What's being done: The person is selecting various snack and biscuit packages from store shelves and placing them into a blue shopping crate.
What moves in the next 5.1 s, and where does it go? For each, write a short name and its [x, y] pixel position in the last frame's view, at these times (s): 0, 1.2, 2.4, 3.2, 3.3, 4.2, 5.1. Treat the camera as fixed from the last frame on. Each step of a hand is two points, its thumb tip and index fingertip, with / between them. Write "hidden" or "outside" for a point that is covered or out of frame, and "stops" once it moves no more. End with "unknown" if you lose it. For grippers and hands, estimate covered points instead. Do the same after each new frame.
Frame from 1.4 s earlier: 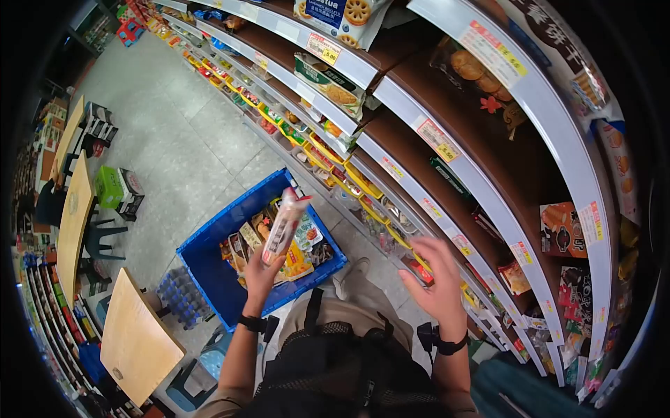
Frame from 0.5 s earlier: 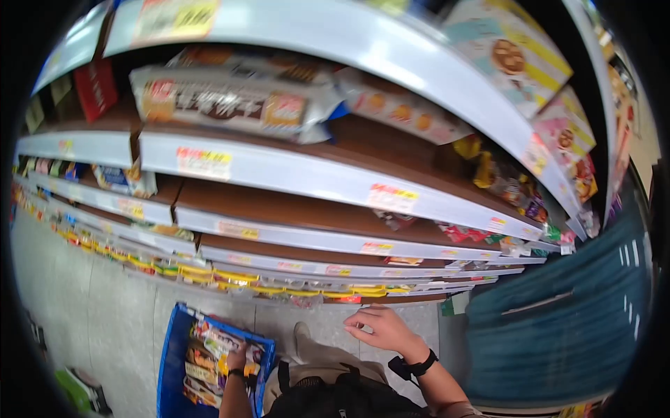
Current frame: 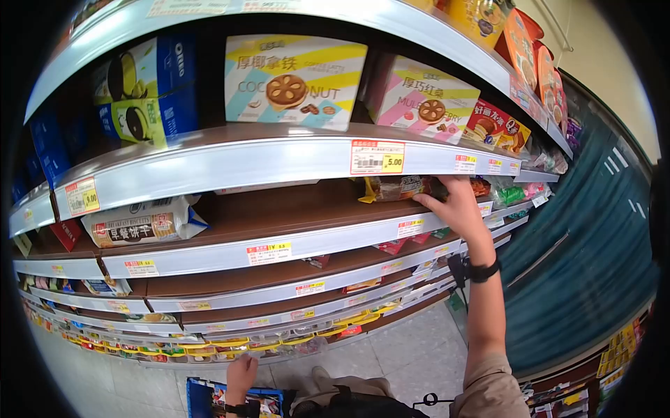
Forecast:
dark biscuit roll with yellow ends: [398, 188] outside hidden hidden hidden hidden hidden
purple cookie roll: [476, 187] [476, 187] [476, 187] [485, 186] [489, 188] outside hidden
left hand: [256, 360]/[252, 363] outside [240, 380]/[240, 382] [492, 213]/[481, 190] [494, 217]/[486, 192] outside outside
right hand: [428, 190]/[436, 171] [266, 412]/[259, 405] [372, 365]/[371, 363] [500, 200]/[506, 188] [507, 203]/[512, 190] [326, 392]/[324, 388] [344, 383]/[342, 382]

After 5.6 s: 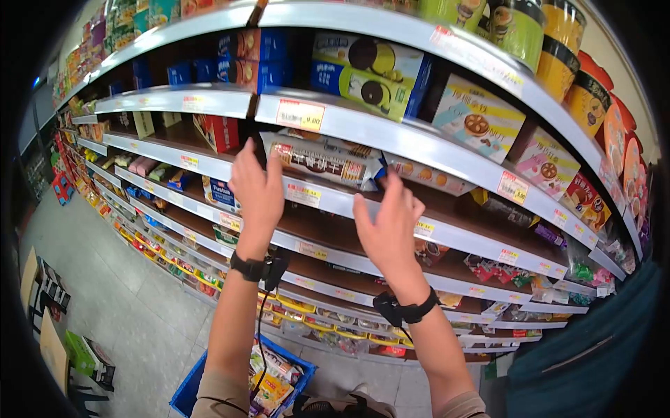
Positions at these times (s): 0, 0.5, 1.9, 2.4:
white breakfast biscuit pack: [319, 162] [315, 300] [230, 417] outside
left hand: [273, 159]/[253, 144] [289, 327]/[265, 301] [233, 410]/[234, 414] outside
right hand: [365, 202]/[390, 174] [344, 314]/[358, 286] outside outside

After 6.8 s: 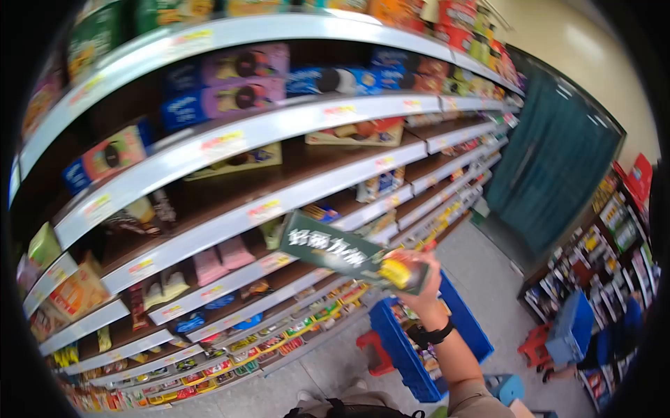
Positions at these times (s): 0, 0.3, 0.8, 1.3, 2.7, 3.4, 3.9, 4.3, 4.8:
dark green pie box: hidden [414, 280] [448, 342] [419, 357] hidden hidden [420, 353] stops
cream and brown chocolate pie box: [141, 214] hidden hidden hidden [159, 204] [206, 227] [443, 355] [432, 355] [433, 357]

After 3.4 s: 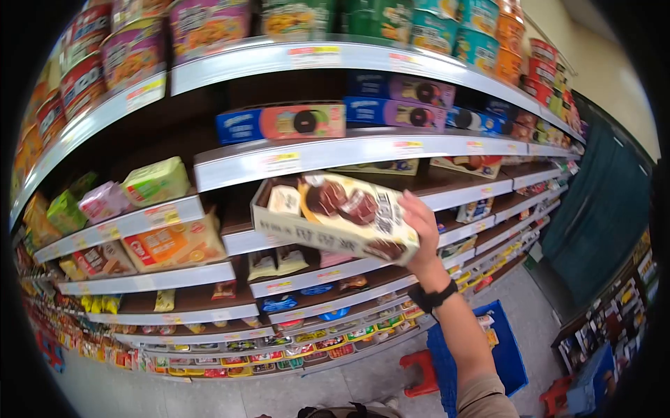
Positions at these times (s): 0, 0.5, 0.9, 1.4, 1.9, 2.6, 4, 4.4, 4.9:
cream and brown chocolate pie box: [335, 216] [484, 380] [471, 381] stops
blue shopping crate: [482, 357] [482, 357] [482, 357] [482, 357] [478, 358] [478, 359] [447, 390] [427, 392] [407, 395]
left hand: [268, 416]/[271, 416] [306, 403]/[308, 404] [339, 394]/[340, 396] [344, 409]/[343, 412] outside outside outside outside outside
right hand: [391, 227]/[405, 216] [487, 380]/[488, 381] [487, 383]/[488, 382] [478, 372]/[478, 375] [459, 385]/[466, 373] [461, 385]/[468, 379] outside outside outside

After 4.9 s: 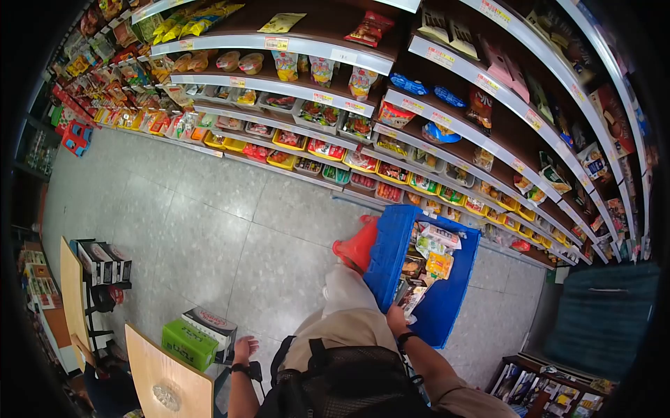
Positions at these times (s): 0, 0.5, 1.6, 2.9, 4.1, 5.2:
blue shopping crate: [423, 274] [412, 271] [400, 268] [390, 275] stops
left hand: [247, 337]/[253, 337] [209, 309]/[214, 311] [185, 201]/[188, 206] [241, 212]/[242, 217] [201, 337]/[203, 340] [219, 305]/[222, 309]
right hand: [384, 311]/[390, 305] [361, 280]/[377, 275] [351, 257]/[376, 257] [341, 273]/[360, 270] [379, 191]/[392, 182] [375, 193]/[373, 198]

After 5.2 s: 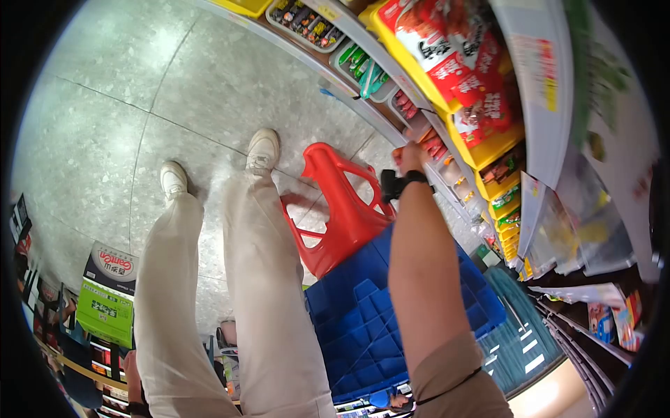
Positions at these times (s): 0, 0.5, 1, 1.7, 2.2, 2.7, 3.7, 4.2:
bunch of red sausage sticks: hidden outside outside [442, 375] [424, 354] [393, 339] [385, 339] [366, 287]
right hand: [410, 140]/[403, 145] outside unknown

